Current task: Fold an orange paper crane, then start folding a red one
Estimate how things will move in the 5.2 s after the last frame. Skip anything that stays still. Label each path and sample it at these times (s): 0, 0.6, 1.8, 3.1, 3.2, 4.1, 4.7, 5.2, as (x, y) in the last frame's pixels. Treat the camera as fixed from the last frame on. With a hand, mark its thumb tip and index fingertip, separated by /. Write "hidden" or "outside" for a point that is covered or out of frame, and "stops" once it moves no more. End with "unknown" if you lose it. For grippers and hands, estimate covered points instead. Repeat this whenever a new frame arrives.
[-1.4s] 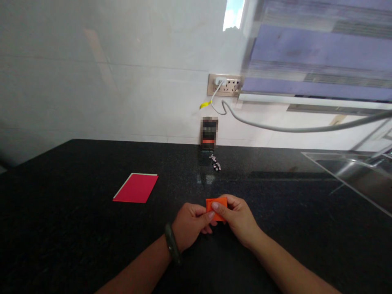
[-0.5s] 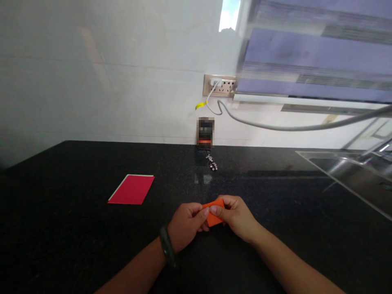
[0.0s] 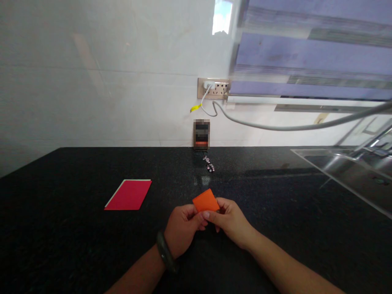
folded orange origami paper: (206, 204) (212, 211) (210, 214) (202, 204) (202, 204) (204, 212) stops
left hand: (208, 212)/(206, 222) (212, 221)/(212, 233) (209, 210)/(210, 224) (202, 205)/(202, 201) (201, 205)/(201, 202) (201, 204)/(206, 203) (199, 204)/(203, 205) (199, 202)/(203, 204)
right hand: (203, 213)/(205, 213) (205, 215)/(209, 215) (211, 203)/(211, 210) (212, 205)/(211, 199) (212, 206)/(210, 200) (212, 209)/(202, 202) (208, 218)/(197, 211) (209, 213)/(198, 206)

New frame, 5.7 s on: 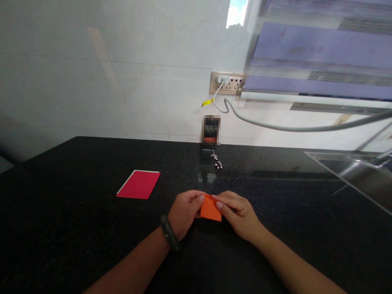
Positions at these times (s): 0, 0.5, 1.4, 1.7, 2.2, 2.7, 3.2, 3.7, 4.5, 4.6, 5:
left hand: (208, 196)/(211, 198) (208, 197)/(211, 200) (208, 199)/(207, 201) (209, 200)/(208, 203) (216, 207)/(211, 209) (211, 197)/(213, 208) (213, 204)/(215, 210) (209, 198)/(213, 206) (213, 203)/(216, 204) (214, 204)/(216, 204) (216, 208)/(217, 205)
right hand: (219, 204)/(209, 197) (217, 213)/(205, 203) (214, 201)/(216, 206) (208, 210)/(215, 215) (210, 209)/(215, 215) (215, 211)/(217, 215) (223, 196)/(220, 193) (220, 206)/(217, 199) (217, 202)/(216, 205) stops

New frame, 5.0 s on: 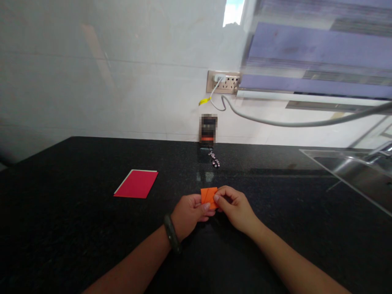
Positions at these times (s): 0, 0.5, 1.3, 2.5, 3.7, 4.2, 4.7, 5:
folded orange origami paper: (209, 198) (208, 197) (209, 197) (211, 195) (208, 203) (211, 206) (212, 202) (210, 203)
left hand: (213, 204)/(215, 201) (210, 199)/(214, 200) (210, 203)/(205, 188) (210, 205)/(211, 191) (206, 198)/(203, 191) (209, 208)/(204, 189) (208, 202)/(206, 196) (213, 203)/(207, 207)
right hand: (215, 196)/(215, 202) (214, 203)/(211, 200) (213, 198)/(213, 202) (214, 201)/(214, 200) (213, 215)/(209, 210) (211, 201)/(211, 202) (213, 196)/(213, 200) (212, 196)/(211, 200)

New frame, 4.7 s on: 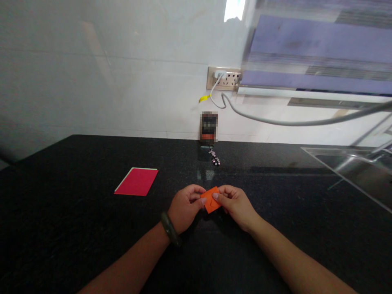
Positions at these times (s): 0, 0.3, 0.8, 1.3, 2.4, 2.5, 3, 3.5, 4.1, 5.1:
folded orange origami paper: (212, 200) (210, 201) (212, 198) (215, 196) (213, 198) (212, 199) (211, 203) (211, 204) (213, 207) (214, 209)
left hand: (208, 200)/(207, 194) (213, 201)/(207, 205) (201, 183)/(212, 198) (208, 192)/(211, 198) (208, 192)/(211, 195) (209, 191)/(215, 197) (214, 199)/(217, 203) (214, 199)/(215, 206) (214, 202)/(214, 210) (214, 195)/(215, 210)

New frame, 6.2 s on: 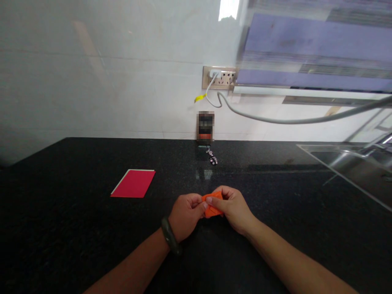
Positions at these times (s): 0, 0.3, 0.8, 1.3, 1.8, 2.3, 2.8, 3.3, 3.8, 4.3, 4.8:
folded orange origami paper: (213, 204) (213, 204) (212, 201) (207, 198) (205, 199) (205, 199) (204, 201) stops
left hand: (210, 202)/(208, 213) (211, 201)/(208, 212) (219, 216)/(215, 208) (209, 198)/(211, 196) (206, 195)/(209, 193) (202, 191)/(208, 192) (201, 192)/(207, 194) (201, 190)/(207, 194) (202, 189)/(208, 198) (205, 193)/(206, 198) (203, 193)/(204, 197)
right hand: (207, 198)/(213, 200) (214, 187)/(215, 204) (215, 187)/(206, 194) (211, 194)/(213, 197) (209, 199)/(210, 196) (213, 197)/(204, 189) (214, 205)/(201, 195) (214, 206)/(201, 194) (213, 208)/(200, 201) (212, 209)/(198, 203) (212, 194)/(210, 202)

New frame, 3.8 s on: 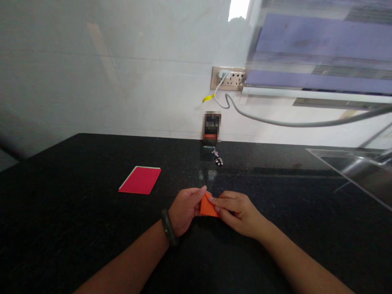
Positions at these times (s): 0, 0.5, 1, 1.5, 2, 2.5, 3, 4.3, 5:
folded orange origami paper: (209, 204) (208, 206) (208, 204) (209, 204) (210, 205) (213, 210) (209, 196) (212, 195) (212, 195)
left hand: (209, 189)/(214, 198) (211, 193)/(212, 198) (210, 193)/(210, 198) (208, 192)/(210, 196) (212, 196)/(210, 200) (214, 198)/(214, 202) (207, 193)/(208, 193) (212, 193)/(218, 195) (217, 202)/(219, 201)
right hand: (219, 209)/(206, 201) (218, 210)/(204, 203) (218, 195)/(216, 202) (210, 200)/(216, 205) (211, 202)/(217, 208) (214, 200)/(217, 206) (222, 204)/(212, 199) (219, 195)/(217, 199) (217, 195)/(217, 199)

